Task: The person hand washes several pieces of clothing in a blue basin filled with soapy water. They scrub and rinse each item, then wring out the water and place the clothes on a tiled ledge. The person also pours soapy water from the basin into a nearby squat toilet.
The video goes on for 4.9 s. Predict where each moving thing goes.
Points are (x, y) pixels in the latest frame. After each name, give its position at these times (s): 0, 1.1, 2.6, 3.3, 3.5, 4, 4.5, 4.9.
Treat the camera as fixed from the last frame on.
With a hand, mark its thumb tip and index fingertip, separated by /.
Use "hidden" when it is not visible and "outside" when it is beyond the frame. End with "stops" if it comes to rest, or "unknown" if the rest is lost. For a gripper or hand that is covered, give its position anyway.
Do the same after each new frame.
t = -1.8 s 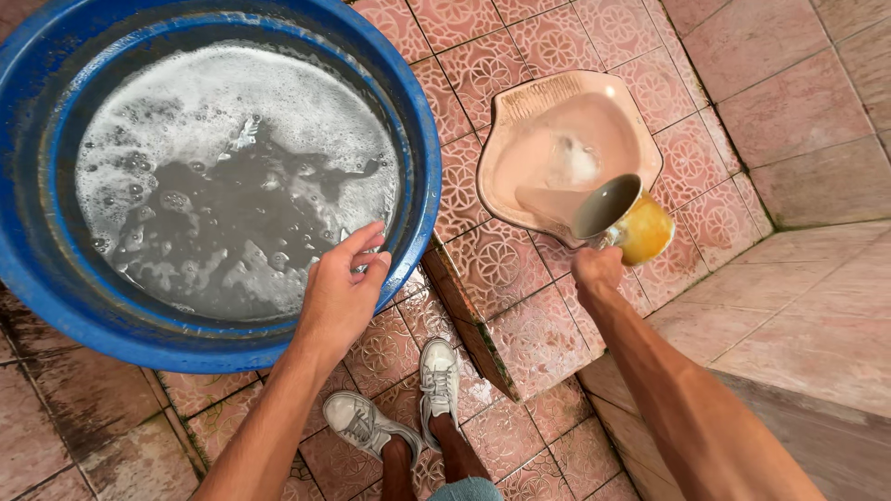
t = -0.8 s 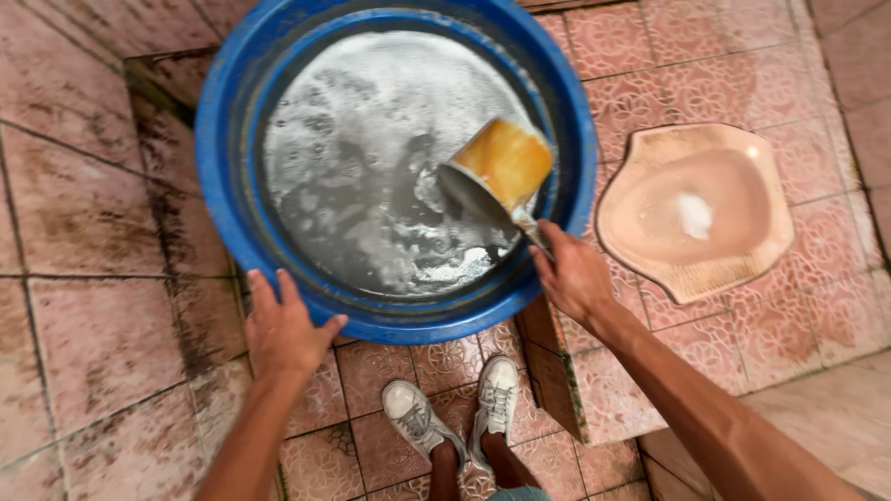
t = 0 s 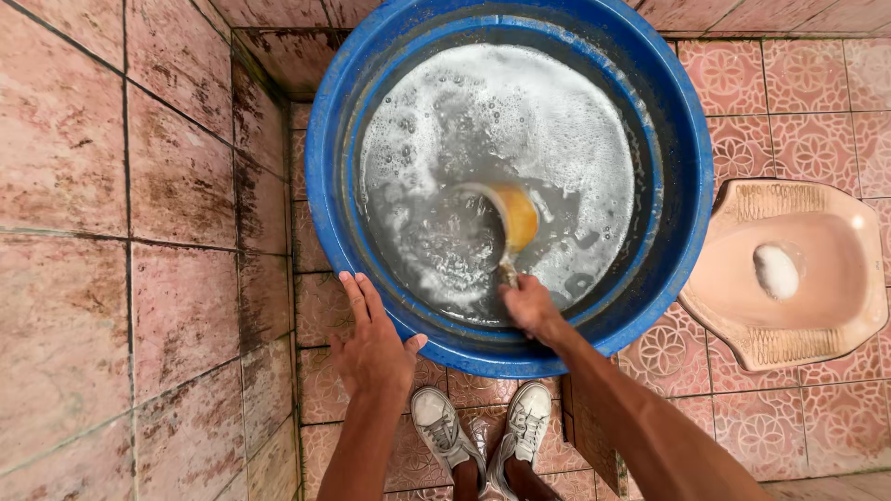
yellow plastic water dipper: (504, 218) (866, 304) outside (635, 168) (559, 179) (492, 227) (470, 224) (658, 225)
left hand: (424, 336)/(354, 273) (507, 284)/(482, 226) (543, 288)/(527, 250) (406, 319)/(345, 246) (402, 322)/(329, 249) (399, 323)/(330, 254) (396, 319)/(327, 249) (398, 287)/(341, 237)
right hand: (502, 291)/(506, 295) (808, 392)/(822, 391) (835, 388)/(840, 401) (638, 262)/(661, 269) (567, 259)/(585, 256) (502, 297)/(515, 281) (493, 331)/(505, 323) (637, 364)/(652, 356)

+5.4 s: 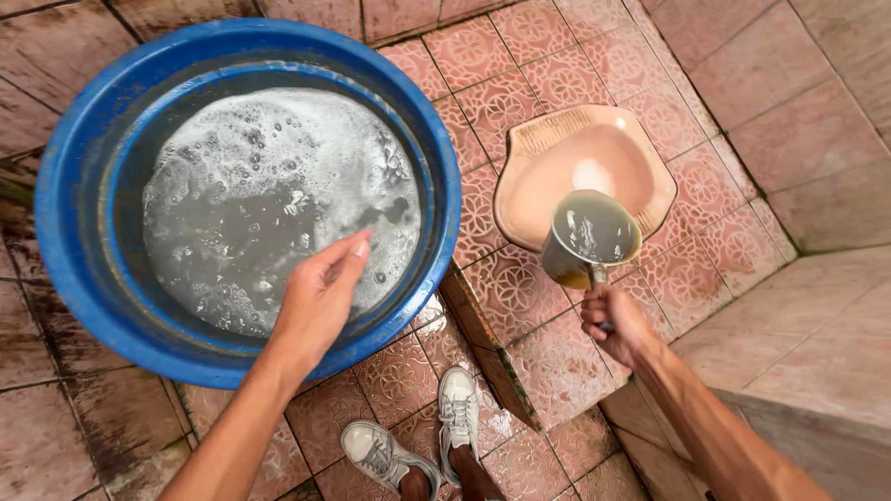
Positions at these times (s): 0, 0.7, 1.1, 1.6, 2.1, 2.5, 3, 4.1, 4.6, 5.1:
yellow plastic water dipper: (590, 241) (638, 258) (705, 250) (816, 208) outside outside hidden hidden hidden hidden
dark underwear with gray waistband: hidden hidden hidden hidden hidden hidden hidden hidden (337, 194) (311, 150)
left hand: (364, 248)/(368, 234) (401, 273)/(407, 259) (399, 270)/(406, 255) (548, 226)/(547, 212) outside outside (385, 296)/(385, 274) (245, 340)/(196, 286) (245, 336)/(195, 285) (277, 159)/(265, 130)
right hand: (589, 294)/(604, 297) (620, 274)/(620, 271) (650, 276)/(647, 287) (727, 270)/(749, 277) outside outside (692, 233)/(681, 223) (356, 234)/(366, 240) (364, 191)/(341, 179) (303, 117)/(271, 114)

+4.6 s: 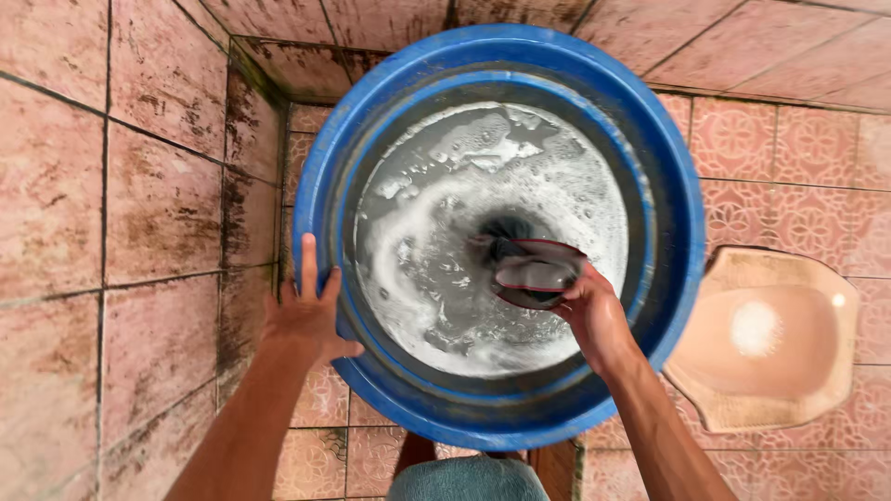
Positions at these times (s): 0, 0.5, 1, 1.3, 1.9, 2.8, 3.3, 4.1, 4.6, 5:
dark underwear with gray waistband: (532, 267) (634, 302) hidden hidden hidden hidden hidden hidden hidden hidden
left hand: (361, 353)/(336, 266) (595, 308)/(570, 234) unknown
right hand: (567, 287)/(545, 255) (701, 323)/(642, 275) unknown

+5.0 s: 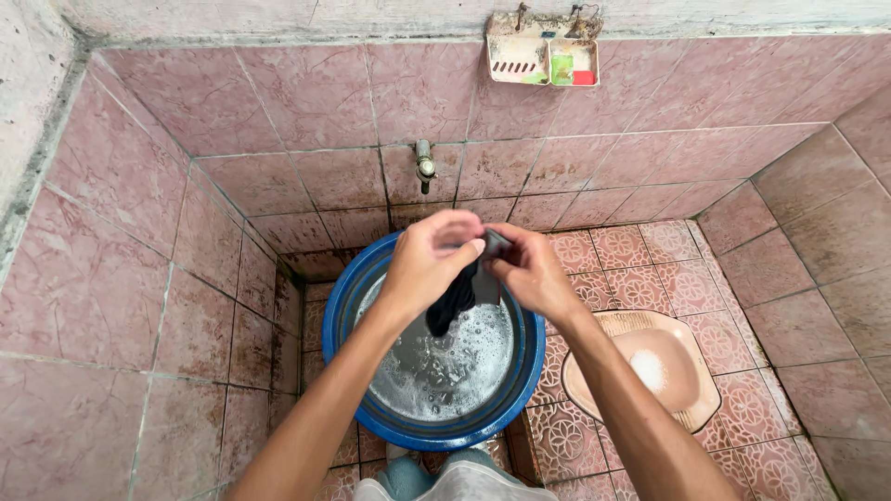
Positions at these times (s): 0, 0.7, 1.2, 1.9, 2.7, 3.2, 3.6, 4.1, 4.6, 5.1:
dark underwear with gray waistband: (464, 283) (493, 261) (487, 294) (452, 302) (469, 292) (470, 308) (455, 296) (613, 307) outside hidden
left hand: (481, 253)/(470, 218) (497, 247)/(493, 240) (488, 249)/(497, 218) (452, 246)/(452, 261) (486, 243)/(481, 237) (477, 238)/(471, 285) (438, 229)/(446, 257) (594, 242)/(600, 268) outside outside
right hand: (482, 262)/(470, 235) (522, 272)/(495, 243) (499, 282)/(455, 310) (429, 319)/(446, 320) (507, 293)/(449, 302) (448, 325)/(454, 315) (439, 313)/(453, 280) (560, 318)/(585, 289) outside outside

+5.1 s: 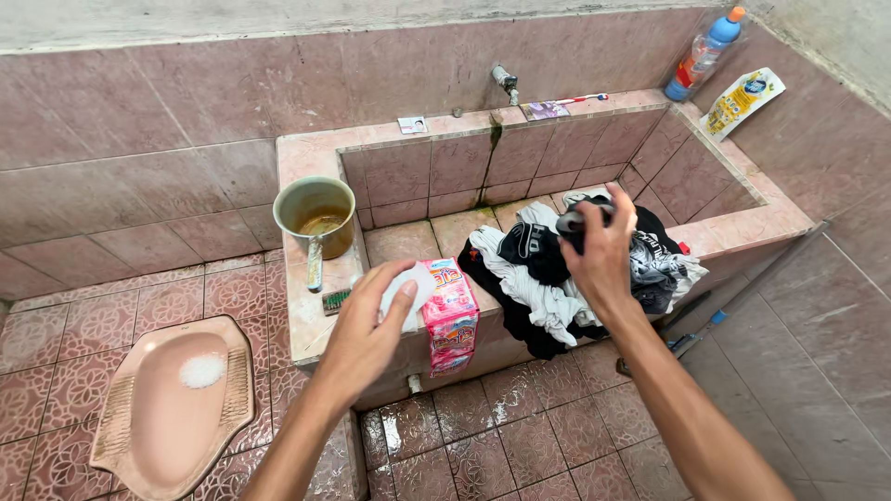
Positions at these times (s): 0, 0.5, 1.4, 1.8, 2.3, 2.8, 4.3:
dark underwear with gray waistband: (585, 223) (553, 231) (534, 253) (534, 253) hidden hidden hidden
left hand: (411, 287)/(410, 263) (407, 289)/(405, 267) (381, 298)/(383, 276) (284, 354)/(290, 332) outside outside outside
right hand: (559, 242)/(581, 207) (546, 256)/(543, 211) (536, 281)/(527, 234) (502, 277)/(499, 247) (261, 409)/(250, 404) outside outside

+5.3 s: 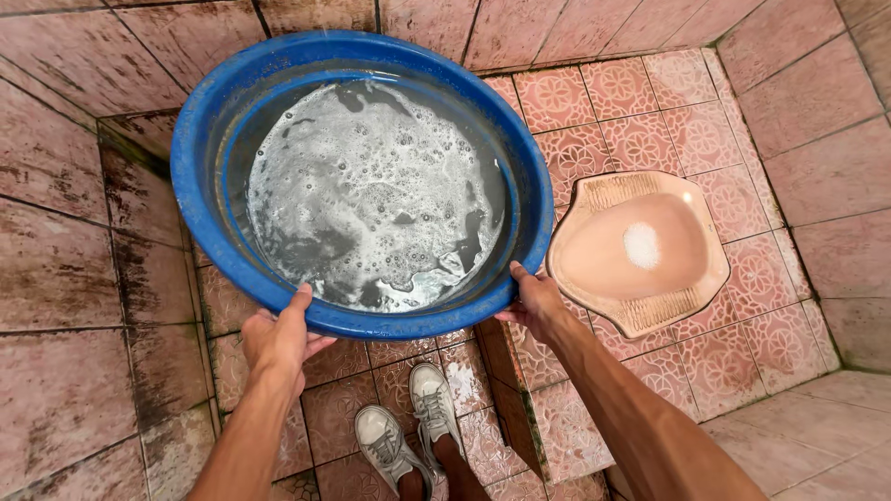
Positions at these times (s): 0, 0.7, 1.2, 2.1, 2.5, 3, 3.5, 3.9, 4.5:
blue plastic basin: (363, 185) (356, 177) (379, 184) (381, 176) (383, 175) stops
left hand: (296, 285)/(306, 308) (275, 277)/(305, 300) (293, 263)/(322, 284) (303, 263)/(332, 285) (305, 258)/(332, 281) (314, 248)/(339, 275) stops
right hand: (514, 262)/(504, 279) (499, 273)/(495, 277) (514, 268)/(510, 278) (516, 271)/(509, 278) (518, 270)/(508, 277) (516, 276)/(504, 282) stops

